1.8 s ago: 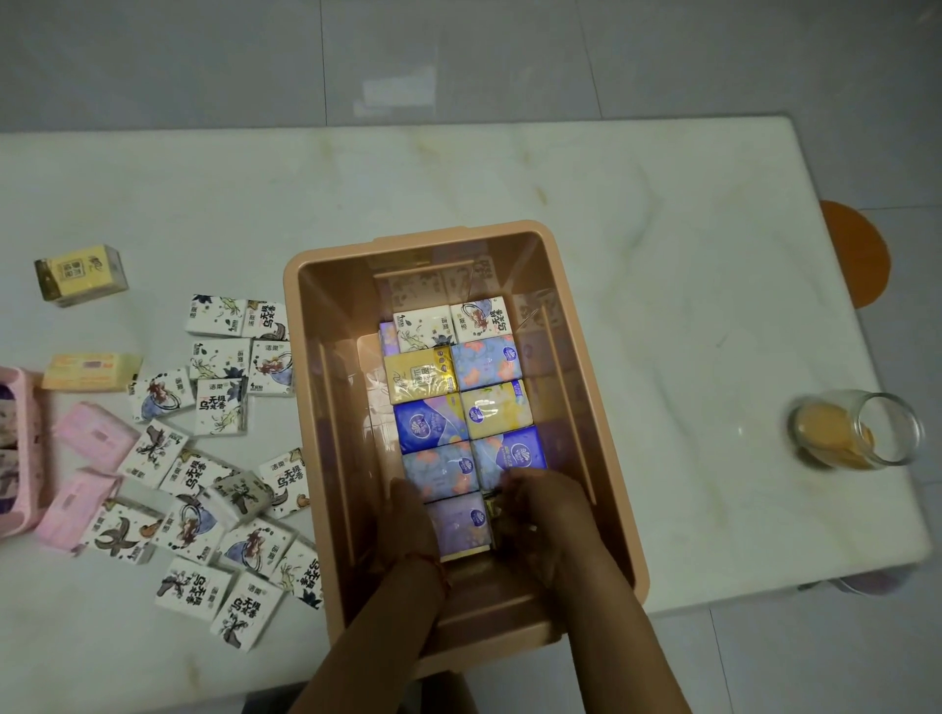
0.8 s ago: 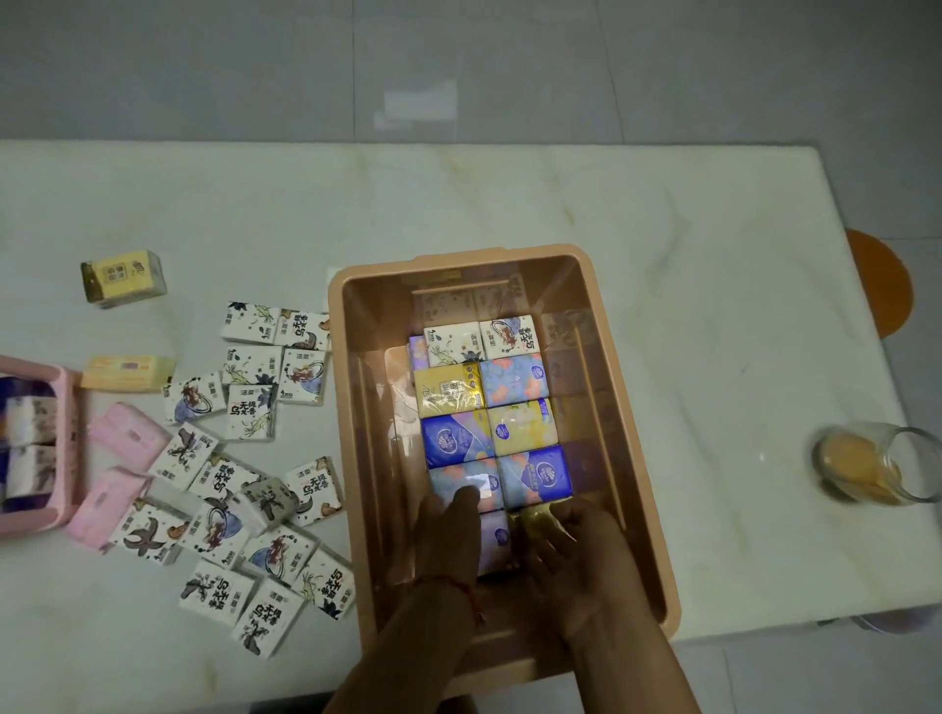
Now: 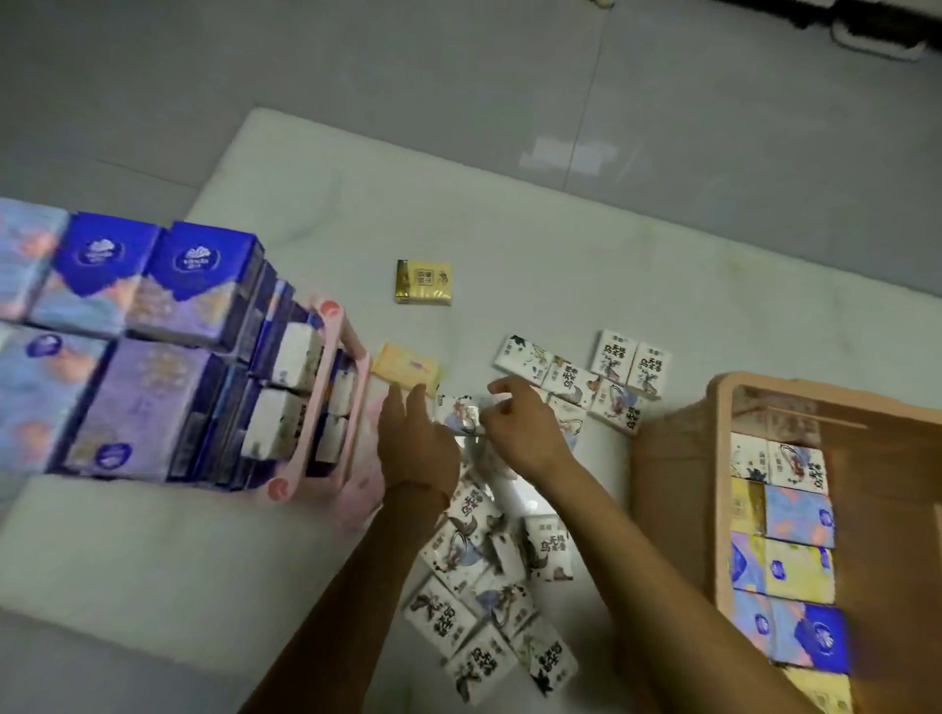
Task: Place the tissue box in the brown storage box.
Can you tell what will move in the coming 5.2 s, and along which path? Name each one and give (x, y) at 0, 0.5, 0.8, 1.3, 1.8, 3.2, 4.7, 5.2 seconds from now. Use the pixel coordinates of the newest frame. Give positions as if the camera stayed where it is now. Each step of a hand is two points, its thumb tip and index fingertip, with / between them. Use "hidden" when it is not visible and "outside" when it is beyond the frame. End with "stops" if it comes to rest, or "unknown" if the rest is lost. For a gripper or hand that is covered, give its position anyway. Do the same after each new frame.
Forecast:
brown storage box: (824, 552) (824, 552) (824, 552) (824, 552) (824, 552) (824, 552) outside outside
gold tissue pack: (424, 281) (414, 281) (436, 287) (835, 460) (731, 452) (847, 479) outside outside
left hand: (433, 412)/(412, 369) (420, 377)/(420, 336) (427, 386)/(419, 347) (649, 432)/(664, 409) (743, 471)/(683, 417) (787, 471)/(758, 451) outside/(936, 549) (639, 649)/(640, 638)
right hand: (490, 403)/(483, 383) (434, 300)/(421, 250) (435, 307)/(452, 270) (801, 486)/(849, 434) (761, 505)/(766, 476) (839, 545)/(842, 481) outside outside

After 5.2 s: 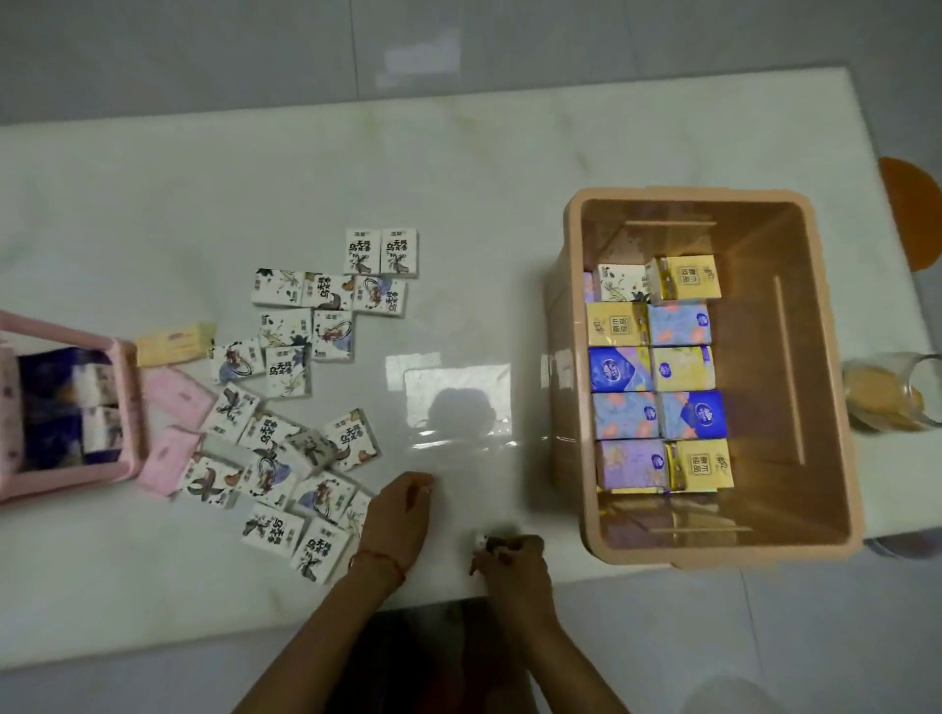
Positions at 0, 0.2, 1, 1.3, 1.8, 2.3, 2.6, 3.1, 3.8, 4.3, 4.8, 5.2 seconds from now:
white illustrated tissue pack: (493, 548) (494, 548) (518, 329) (689, 342) (687, 331) (693, 321) stops
white illustrated tissue pack: (311, 448) (311, 448) (334, 364) (646, 296) (643, 276) (636, 276) stops
white illustrated tissue pack: (349, 440) (349, 440) (349, 440) (349, 440) (349, 440) (349, 440) (349, 440) (349, 432) (369, 388) (734, 363) (685, 365) (695, 363)
white illustrated tissue pack: (325, 495) (325, 495) (325, 495) (325, 495) (325, 495) (325, 495) (325, 495) (325, 495) (332, 444) (674, 332) (644, 319) (643, 322)
left hand: (421, 487)/(432, 478) (386, 506)/(402, 496) (305, 361)/(288, 347) (611, 283)/(605, 263) (632, 283)/(627, 293) (639, 296)/(619, 304) (617, 253)/(626, 259) (286, 486)/(279, 495) (357, 447)/(308, 408) (730, 346)/(642, 287) (646, 308)/(603, 299) (612, 326)/(603, 306)
right hand: (476, 555)/(493, 545) (456, 553)/(520, 545) (474, 344)/(543, 294) (653, 335)/(703, 326) (652, 358)/(678, 336) (670, 329)/(693, 311) (653, 299)/(666, 283) (339, 449)/(350, 398) (366, 378)/(383, 401) (705, 364)/(673, 378) (680, 374)/(681, 381) (686, 388)/(696, 381)

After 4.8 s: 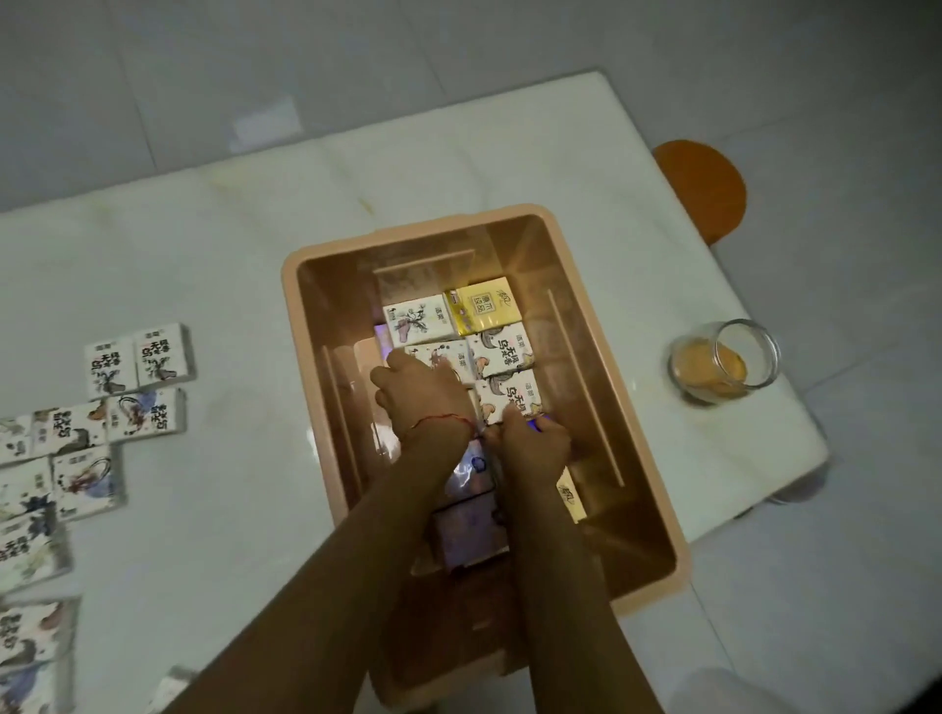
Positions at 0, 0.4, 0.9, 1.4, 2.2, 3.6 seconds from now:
white illustrated tissue pack: (180, 710) (180, 710) (180, 710) (178, 708) (404, 443) (529, 439)
white illustrated tissue pack: hidden hidden hidden outside (49, 530) (458, 413)
left hand: (437, 352)/(396, 352) (408, 381)/(402, 358) (26, 466)/(46, 443) outside (19, 555)/(8, 589) (415, 435)/(416, 413)
right hand: (506, 407)/(506, 415) (511, 423)/(516, 414) (161, 556)/(141, 527) outside/(199, 655) (394, 446)/(390, 464) (511, 477)/(511, 476)

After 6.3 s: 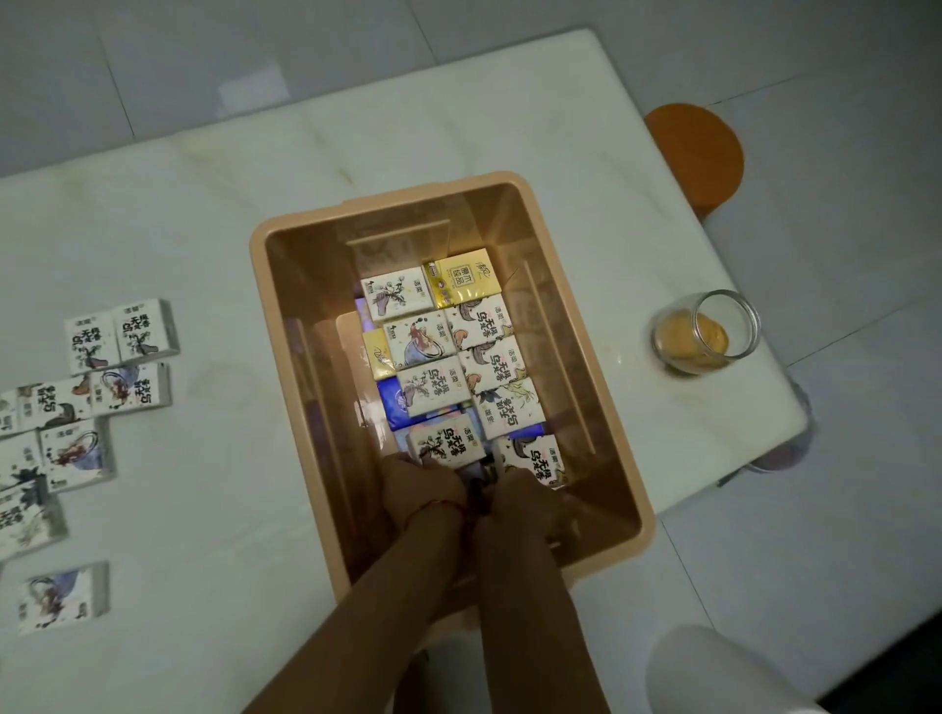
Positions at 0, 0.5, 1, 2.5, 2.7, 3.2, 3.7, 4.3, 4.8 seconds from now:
white illustrated tissue pack: hidden hidden hidden (36, 665) (17, 634) (449, 476) (460, 486) (456, 483) (452, 480)
white illustrated tissue pack: (59, 598) (59, 598) (59, 598) (52, 576) (146, 512) (560, 424) (568, 432) (491, 423) (455, 267)

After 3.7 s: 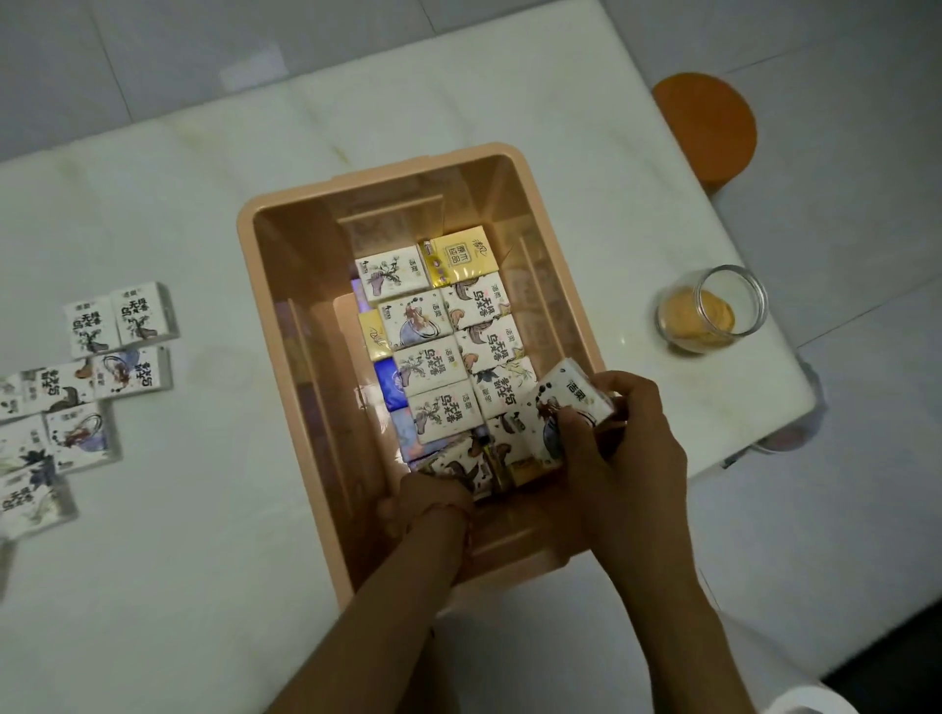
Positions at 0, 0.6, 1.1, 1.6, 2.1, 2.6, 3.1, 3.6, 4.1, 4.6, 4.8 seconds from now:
white illustrated tissue pack: (562, 411) (486, 403) (450, 245) (464, 245) stops
white illustrated tissue pack: (80, 436) (80, 436) (80, 436) (80, 436) (80, 436) (99, 450) outside (462, 312) (471, 306) (471, 295) (469, 296)
white illustrated tissue pack: (29, 498) (29, 498) (29, 498) (29, 498) (29, 498) (25, 499) outside (365, 278) (402, 264) stops
left hand: (455, 482)/(456, 493) (440, 394)/(459, 398) (418, 243)/(413, 244) (247, 246)/(262, 219) outside (53, 502)/outside outside (365, 288)/(337, 232) (395, 272)/(386, 229) (374, 301)/(357, 256) (384, 298)/(367, 267)
right hand: (563, 405)/(588, 376) (478, 390)/(499, 393) (466, 353)/(462, 341) (399, 313)/(389, 292) (63, 436)/(63, 408) (99, 471)/(77, 425) outside (425, 322)/(485, 295) (435, 315)/(487, 286) (441, 322)/(474, 285) (445, 325)/(470, 287)

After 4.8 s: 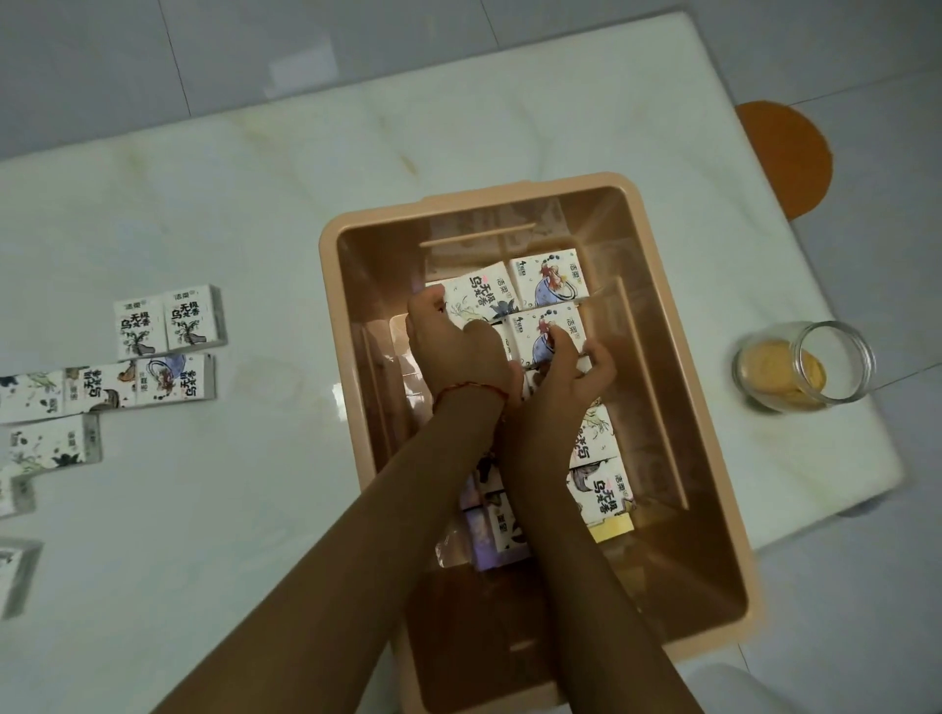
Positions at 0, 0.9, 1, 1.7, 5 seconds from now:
white illustrated tissue pack: (10, 579) (10, 579) (10, 579) (25, 554) (483, 345)
white illustrated tissue pack: (49, 443) (49, 443) (49, 443) (30, 449) (571, 379)
left hand: (458, 329)/(440, 293) (48, 404)/outside outside outside (470, 384)/(467, 365)
right hand: (519, 362)/(550, 324) (511, 355)/(520, 337) (494, 338)/(510, 320) (46, 484)/outside (519, 402)/(504, 391)

